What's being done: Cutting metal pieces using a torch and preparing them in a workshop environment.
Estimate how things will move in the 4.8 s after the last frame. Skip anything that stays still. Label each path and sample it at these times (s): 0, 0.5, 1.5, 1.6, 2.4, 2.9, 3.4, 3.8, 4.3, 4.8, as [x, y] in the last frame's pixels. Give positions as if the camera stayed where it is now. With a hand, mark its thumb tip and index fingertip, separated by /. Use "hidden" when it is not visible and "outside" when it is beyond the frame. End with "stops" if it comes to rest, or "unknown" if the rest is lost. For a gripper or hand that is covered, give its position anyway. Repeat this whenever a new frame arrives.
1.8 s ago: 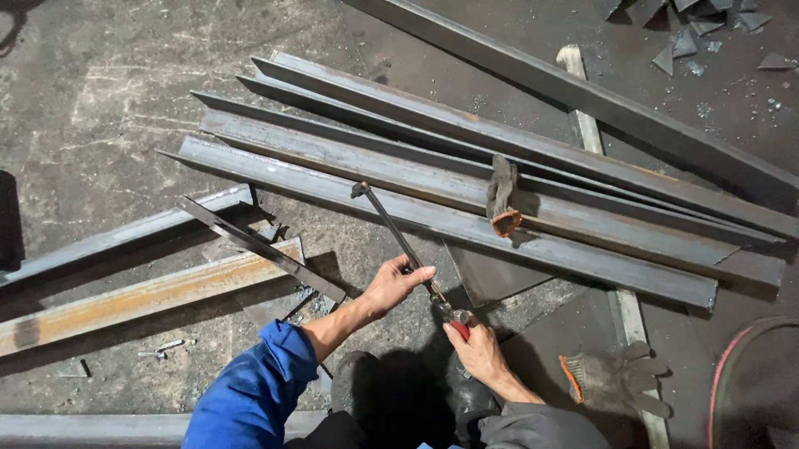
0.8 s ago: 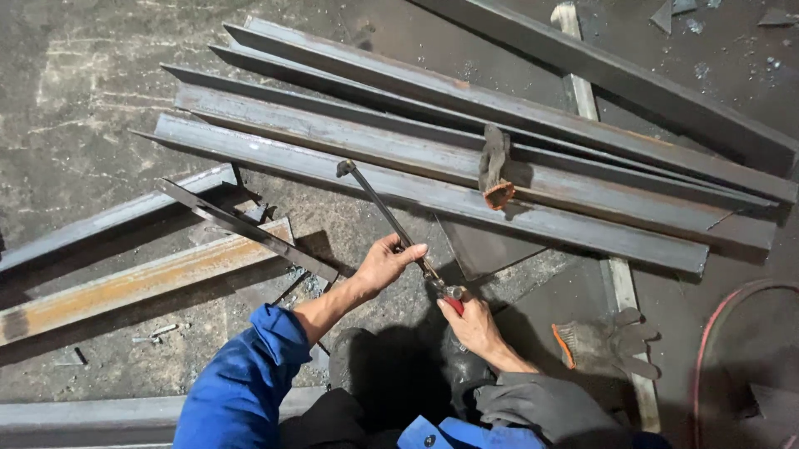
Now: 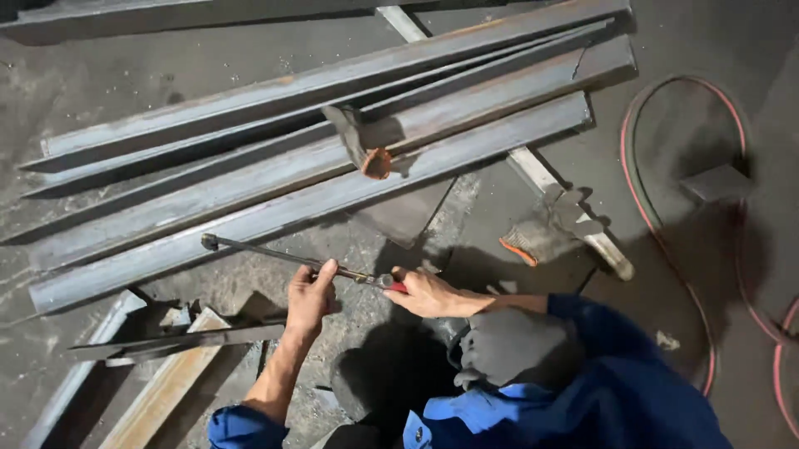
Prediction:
gas cutting torch with red handle: [312, 263] [313, 265] [227, 315] [246, 265] [254, 254] [267, 252] [277, 256] [279, 259] [290, 251] [293, 254]
small red lighter: hidden hidden hidden hidden hidden hidden hidden hidden [177, 342] [198, 341]
dark steel angle square: [177, 342] [177, 342] [177, 342] [177, 342] [177, 342] [177, 342] [177, 342] [177, 342] [181, 314] [188, 313]
left hand: [333, 264]/[329, 277] [333, 266]/[331, 277] [373, 298]/[366, 296] [382, 300]/[381, 302] [388, 301]/[389, 293] [388, 303]/[387, 301] [386, 301]/[387, 289] [375, 304]/[378, 295] [138, 327]/[163, 332] [154, 324]/[181, 315]
right hand: [393, 291]/[399, 281] [393, 297]/[398, 282] [313, 302]/[316, 287] [322, 292]/[332, 277] [327, 286]/[339, 274] [336, 291]/[356, 284] [323, 288]/[337, 283] [325, 287]/[334, 279] [337, 282]/[345, 276] [340, 280]/[349, 272]

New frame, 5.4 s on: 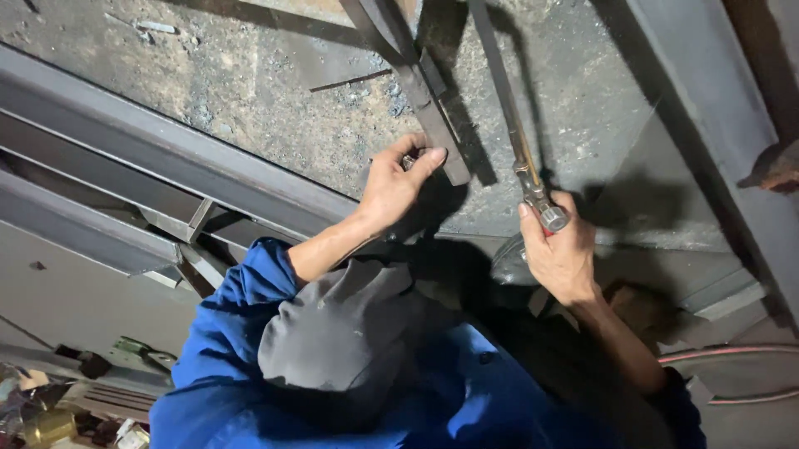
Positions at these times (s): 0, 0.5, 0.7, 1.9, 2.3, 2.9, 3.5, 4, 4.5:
gas cutting torch with red handle: [514, 122] [492, 120] [486, 125] [519, 81] [514, 79] [531, 79] [543, 59] [529, 61] [543, 65]
small red lighter: [409, 162] [417, 173] [421, 181] [429, 227] [417, 251] [456, 221] hidden hidden hidden
left hand: [441, 154]/[439, 151] [450, 171]/[446, 161] [456, 184]/[449, 172] [453, 243]/[442, 247] [455, 241]/[441, 256] [481, 231]/[486, 226] [513, 249]/[499, 234] [509, 249]/[500, 245] [506, 244]/[499, 243]
right hand: [524, 207]/[538, 205] [513, 213]/[529, 205] [509, 212]/[528, 201] [545, 194]/[562, 190] [548, 204]/[559, 194] [541, 210]/[553, 204] [540, 202]/[555, 186] [530, 205]/[544, 190] [537, 207]/[550, 193]

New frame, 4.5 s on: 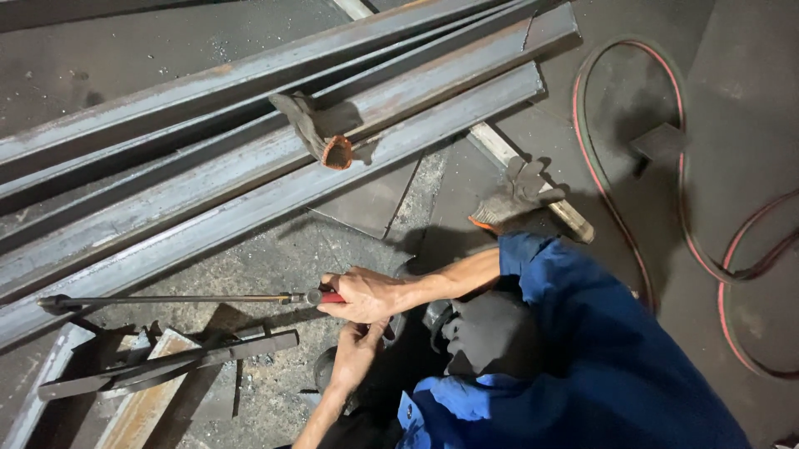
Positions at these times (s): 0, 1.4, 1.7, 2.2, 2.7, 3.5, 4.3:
gas cutting torch with red handle: [212, 298] [215, 298] [211, 301] [211, 303] [214, 303] [219, 298] [232, 291]

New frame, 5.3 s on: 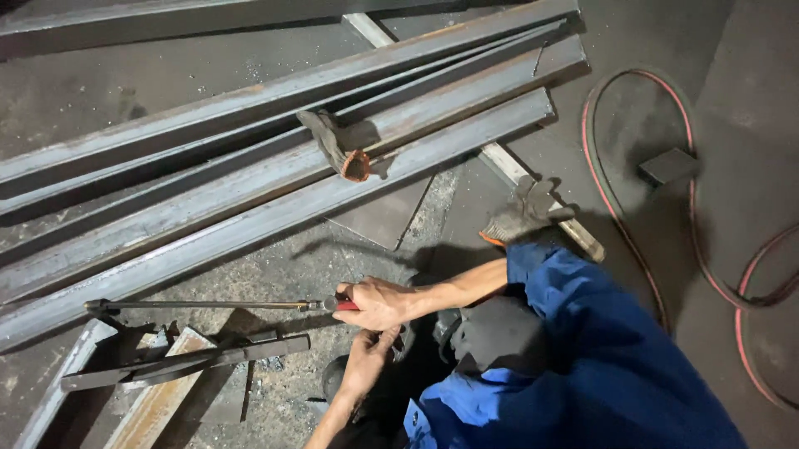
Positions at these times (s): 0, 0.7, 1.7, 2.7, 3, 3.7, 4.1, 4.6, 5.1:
gas cutting torch with red handle: [237, 304] [234, 304] [236, 313] [267, 296] [263, 285] [267, 305] [269, 307] [250, 315] [238, 307]
left hand: [396, 326]/[397, 327] [395, 328]/[398, 339] [397, 329]/[399, 328] [395, 321]/[390, 306] [393, 318]/[395, 317] [395, 326]/[393, 307] [402, 330]/[398, 310] [394, 323]/[399, 321] [391, 313]/[385, 307]

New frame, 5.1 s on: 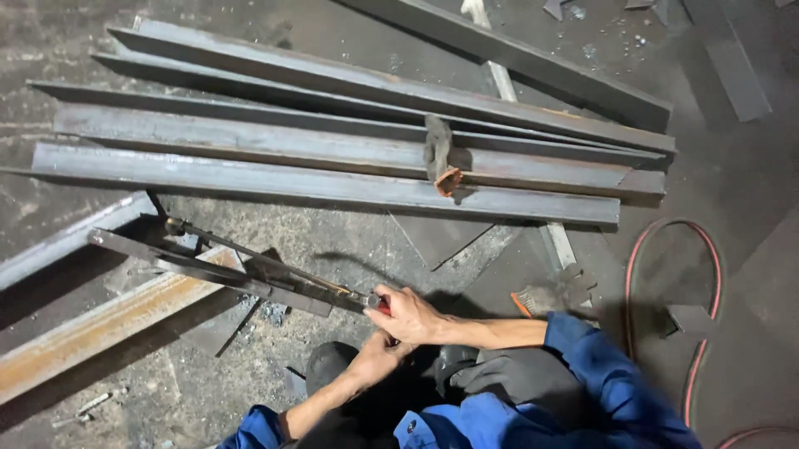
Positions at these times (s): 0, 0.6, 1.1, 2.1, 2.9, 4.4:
gas cutting torch with red handle: [290, 269] [290, 279] [288, 270] [313, 254] [338, 222] [309, 224]
small red lighter: hidden hidden hidden [389, 377] [240, 250] [254, 231]
left hand: [413, 341]/[404, 333] [414, 342]/[407, 336] [414, 342]/[406, 323] [402, 349]/[403, 346] [249, 223]/[257, 215] [246, 211]/[262, 232]
right hand: [369, 310]/[382, 300] [375, 311]/[380, 303] [373, 314]/[380, 304] [377, 305]/[387, 298] [387, 283]/[399, 281] [357, 273]/[372, 265]

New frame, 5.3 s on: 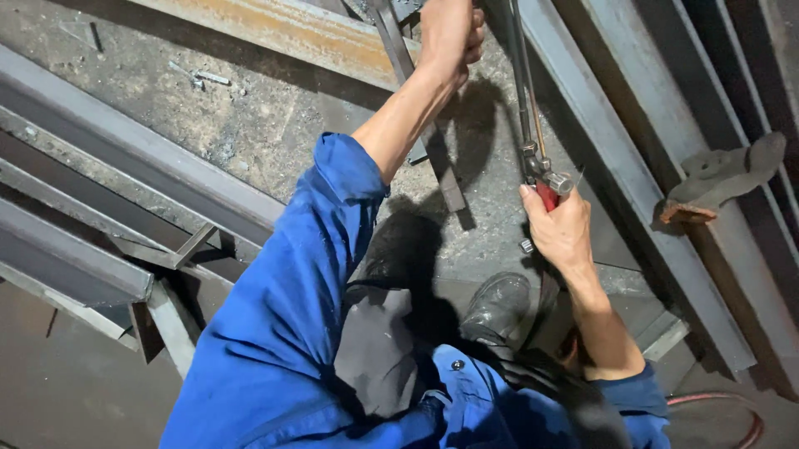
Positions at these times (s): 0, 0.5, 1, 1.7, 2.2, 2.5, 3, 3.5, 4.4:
gas cutting torch with red handle: [527, 94] [534, 83] [506, 80] [498, 81] [484, 77] [492, 74] [511, 71] [520, 76] [547, 100]
small red lighter: [497, 71] [494, 76] [507, 223] [486, 216] [502, 212] [506, 212] [510, 209] [511, 211] [498, 208]
left hand: outside/[466, 10] [502, 68]/[493, 98] [521, 234]/[512, 227] [501, 212]/[511, 210] [523, 212]/[524, 209] [527, 210]/[525, 209] [529, 213]/[526, 212] [533, 215]/[529, 213] [523, 224]/[518, 196]
right hand: [525, 189]/[544, 188] [531, 179]/[545, 176] [512, 159]/[532, 150] [513, 151]/[527, 151] [498, 149]/[524, 146] [501, 152]/[525, 146] [513, 148]/[537, 141] [518, 149]/[542, 144] [541, 176]/[559, 170]

